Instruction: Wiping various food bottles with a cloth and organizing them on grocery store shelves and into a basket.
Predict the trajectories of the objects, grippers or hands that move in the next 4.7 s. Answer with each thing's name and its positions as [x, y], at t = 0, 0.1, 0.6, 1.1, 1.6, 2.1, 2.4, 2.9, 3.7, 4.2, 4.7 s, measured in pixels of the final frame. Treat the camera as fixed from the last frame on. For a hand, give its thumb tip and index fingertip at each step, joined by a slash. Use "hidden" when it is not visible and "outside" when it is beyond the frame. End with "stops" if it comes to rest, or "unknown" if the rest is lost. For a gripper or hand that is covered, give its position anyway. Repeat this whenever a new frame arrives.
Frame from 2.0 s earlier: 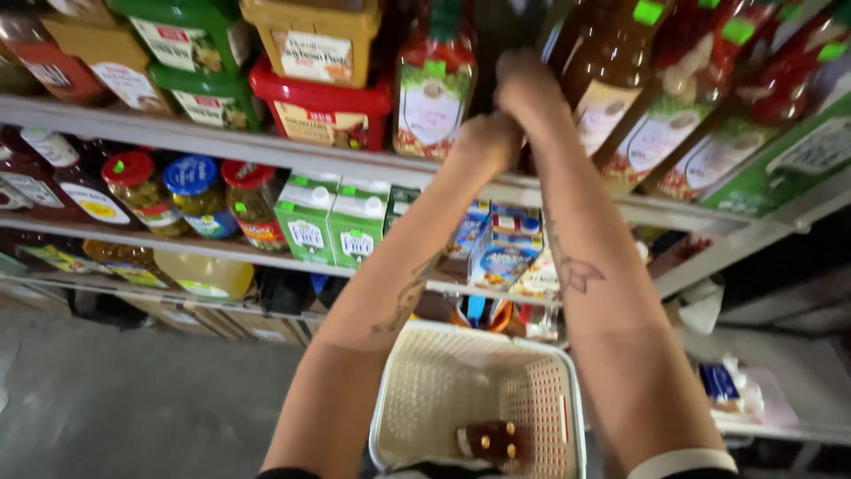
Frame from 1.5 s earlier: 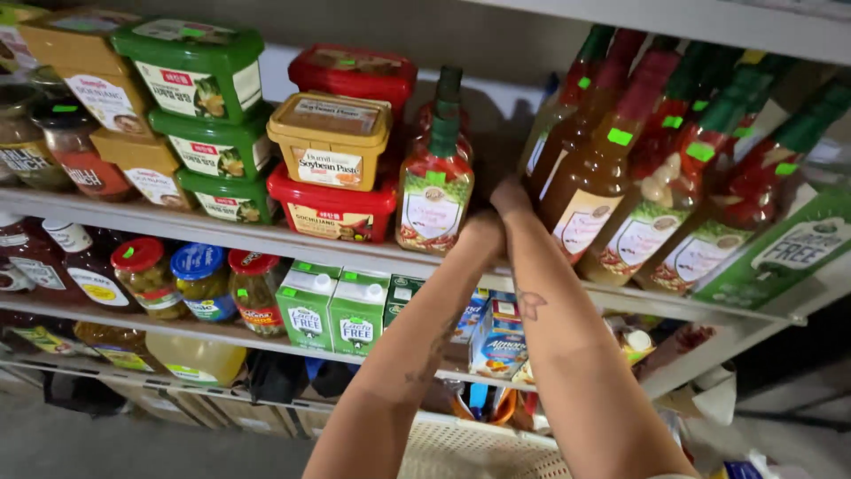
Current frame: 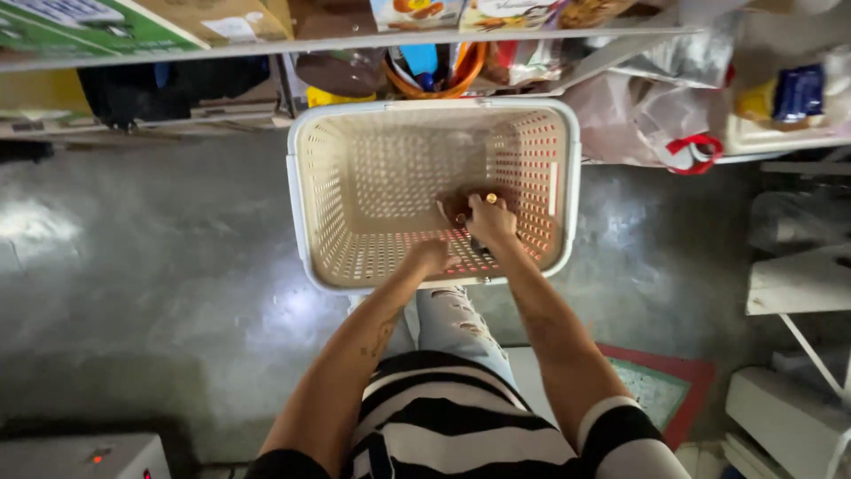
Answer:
amber vinegar bottle with maroon cap: [455, 209] [455, 209] [456, 219] [451, 188] [454, 142] [441, 92] [475, 54] [457, 97] [398, 74] [391, 65] [394, 57]
gray cloth: [479, 246] [471, 243] [485, 243] [501, 199] [471, 146] [464, 152] [474, 204] [463, 161] [467, 246] [331, 253] [310, 250]
left hand: [453, 263]/[448, 247] [452, 266]/[447, 259] [440, 244]/[434, 210] [451, 216]/[443, 173] [395, 169]/[412, 149] [355, 125]/[395, 106] [413, 177]/[353, 78] [368, 135]/[447, 95] [257, 120]/[349, 89] [255, 100]/[355, 79] [260, 112]/[352, 97]
right hand: [465, 218]/[475, 200] [458, 219]/[473, 206] [468, 222]/[481, 214] [535, 164]/[535, 127] [471, 167]/[492, 115] [457, 190]/[466, 164] [432, 241]/[463, 193] [469, 188]/[496, 91] [453, 262]/[485, 219] [320, 251]/[341, 181] [306, 238]/[345, 177]

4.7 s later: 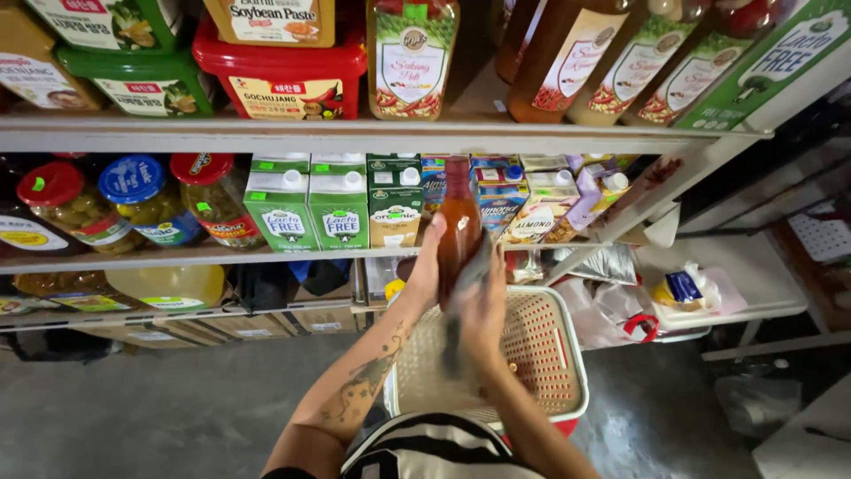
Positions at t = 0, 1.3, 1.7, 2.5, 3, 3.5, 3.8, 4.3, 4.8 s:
amber vinegar bottle with maroon cap: [457, 233] [545, 233] [507, 228] [530, 246] [506, 252] [508, 231] [506, 213] [512, 215] [507, 245]
gray cloth: [467, 286] [528, 267] [526, 257] [539, 269] [537, 256] [533, 252] [519, 293] [567, 261] [535, 215]
left hand: [439, 224]/[478, 223] [510, 250]/[533, 219] [466, 225]/[497, 210] [531, 248]/[509, 213] [497, 238]/[510, 225] [495, 226]/[503, 209] [514, 222]/[484, 180] [503, 217]/[505, 201] [499, 236]/[480, 219]
right hand: [468, 276]/[492, 243] [504, 309]/[520, 253] [522, 275]/[524, 240] [555, 261]/[561, 227] [543, 215]/[531, 199] [535, 229]/[532, 200] [538, 278]/[541, 238] [571, 240]/[577, 229] [507, 250]/[504, 215]

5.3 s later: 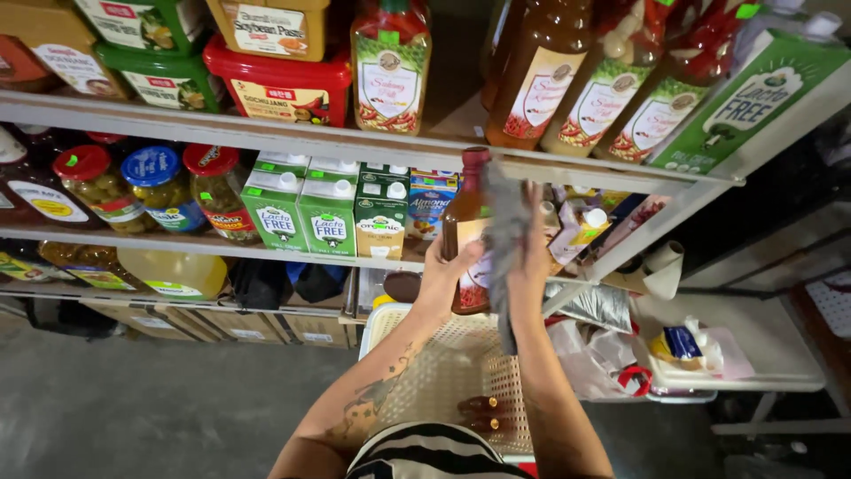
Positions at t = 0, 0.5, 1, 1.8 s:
amber vinegar bottle with maroon cap: [468, 239] [516, 209] [495, 31] [478, 47]
gray cloth: [503, 239] [519, 295] [494, 197] [490, 179]
left hand: [466, 243]/[468, 228] [506, 253]/[500, 179] [495, 102]/[453, 50] [486, 65]/[454, 70]
right hand: [504, 244]/[518, 197] [496, 254]/[523, 215] [494, 77]/[539, 56] [502, 95]/[510, 98]

